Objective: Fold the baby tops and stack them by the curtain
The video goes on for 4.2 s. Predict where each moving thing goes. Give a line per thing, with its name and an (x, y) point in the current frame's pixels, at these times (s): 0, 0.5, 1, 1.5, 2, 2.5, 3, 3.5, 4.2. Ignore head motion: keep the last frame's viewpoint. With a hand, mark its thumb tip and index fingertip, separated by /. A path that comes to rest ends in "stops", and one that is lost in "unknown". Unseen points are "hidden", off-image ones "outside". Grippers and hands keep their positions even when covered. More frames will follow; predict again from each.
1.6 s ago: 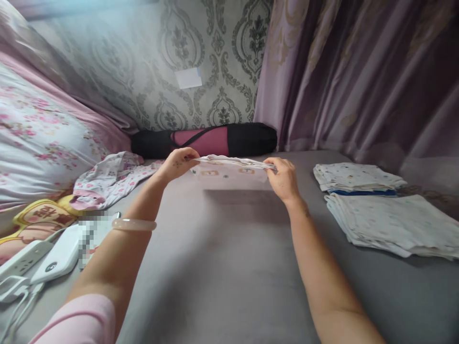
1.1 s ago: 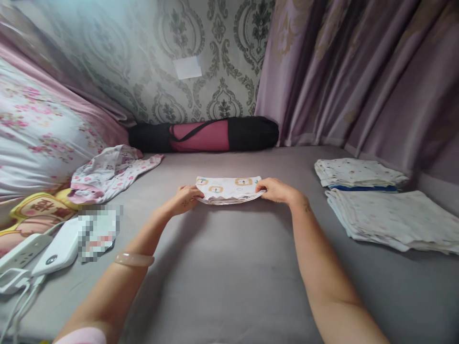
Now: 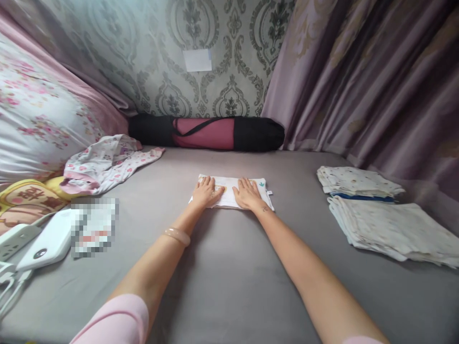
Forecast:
left hand: (223, 188)/(215, 180) (220, 186)/(211, 178) (206, 193)/(204, 185) (198, 190)/(200, 184) (193, 191)/(197, 184) (188, 190)/(193, 183) (186, 189)/(190, 182) (188, 190)/(190, 185) (195, 188)/(193, 191)
right hand: (234, 187)/(238, 180) (252, 187)/(255, 180) (246, 189)/(247, 182) (226, 189)/(228, 181) (211, 189)/(214, 180) (201, 188)/(203, 178) (192, 189)/(197, 180) (224, 186)/(222, 178) (270, 190)/(269, 197)

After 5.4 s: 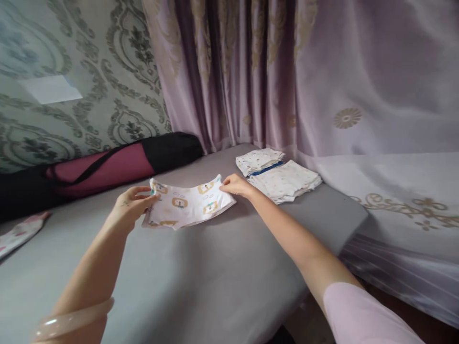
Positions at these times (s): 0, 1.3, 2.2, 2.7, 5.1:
white baby top with orange lion print: (189, 204) (281, 181) (278, 183) (279, 182) hidden
pink heart-print long-sleeve baby top: (20, 235) hidden hidden hidden outside
left hand: (158, 195)/(153, 189) (260, 191)/(260, 186) (262, 192)/(264, 188) (263, 193)/(264, 188) outside
right hand: (221, 190)/(222, 190) (306, 166)/(304, 165) (290, 164)/(290, 162) (286, 166)/(288, 166) unknown

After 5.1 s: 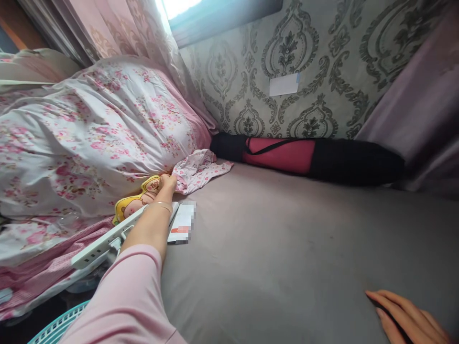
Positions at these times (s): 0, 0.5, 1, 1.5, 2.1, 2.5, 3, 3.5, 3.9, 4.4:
pink heart-print long-sleeve baby top: (197, 170) (212, 166) (248, 193) (277, 221) (321, 240) (316, 246) (316, 243) (320, 242) (316, 243) (316, 248)
left hand: (177, 177)/(175, 177) (216, 164)/(213, 161) (276, 207)/(271, 197) (302, 269)/(319, 257) (293, 232)/(302, 231) (312, 229)/(313, 227) (308, 215)/(306, 211) (275, 218)/(273, 215) (268, 211)/(268, 213) (292, 227)/(283, 223)

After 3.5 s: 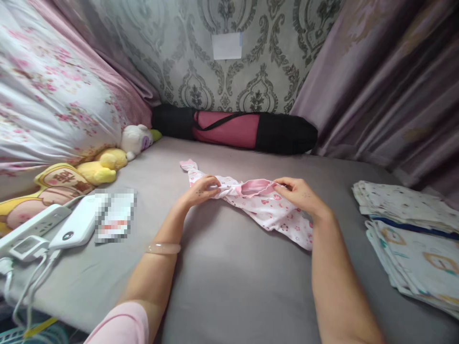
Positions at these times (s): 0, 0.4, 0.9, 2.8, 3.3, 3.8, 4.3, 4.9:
pink heart-print long-sleeve baby top: (257, 203) (252, 204) (254, 208) (275, 121) (284, 175) (271, 137) (270, 160) (281, 199)
left hand: (221, 190)/(221, 188) (213, 185)/(214, 186) (234, 195)/(227, 193) (251, 66)/(242, 77) (266, 63)/(253, 77) unknown
right hand: (273, 186)/(269, 186) (274, 189)/(269, 187) (270, 194)/(265, 193) (333, 73)/(319, 83) (359, 59)/(338, 76) (344, 68)/(326, 81) (354, 66)/(334, 76) unknown

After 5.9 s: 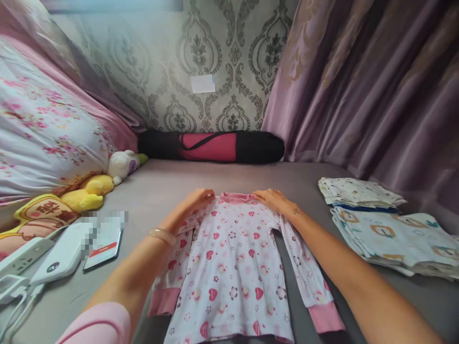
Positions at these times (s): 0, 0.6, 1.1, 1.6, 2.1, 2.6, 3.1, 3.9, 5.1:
pink heart-print long-sleeve baby top: (233, 260) (231, 233) (230, 226) stops
left hand: (213, 198)/(214, 198) (213, 184)/(214, 184) (212, 181)/(214, 179) (247, 188)/(253, 190) (254, 188)/(256, 189) (263, 193)/(261, 185) (267, 198)/(262, 185) stops
right hand: (254, 197)/(253, 199) (248, 183)/(247, 183) (245, 177)/(248, 180) (267, 186)/(272, 197) (296, 234)/(294, 236) (321, 181)/(322, 182) (325, 198)/(323, 193) (278, 189)/(277, 188) (291, 195)/(297, 191)

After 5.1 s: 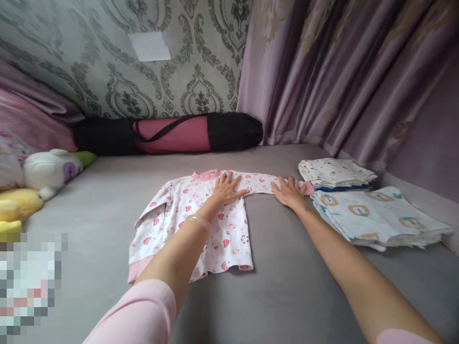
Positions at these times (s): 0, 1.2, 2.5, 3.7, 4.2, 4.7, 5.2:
pink heart-print long-sleeve baby top: (208, 223) (205, 222) (208, 225) (213, 226) (216, 219) (220, 218) (220, 220)
left hand: (248, 192)/(241, 177) (251, 268)/(248, 268) (281, 276)/(272, 267) (150, 244)/(137, 256) (77, 235)/(96, 224) (82, 221)/(85, 218) (77, 202)/(69, 202)
right hand: (272, 183)/(278, 177) (252, 191)/(247, 193) (233, 204)/(231, 191) (189, 186)/(184, 184) (174, 190)/(176, 185) (173, 191)/(177, 183) (168, 193)/(179, 181)

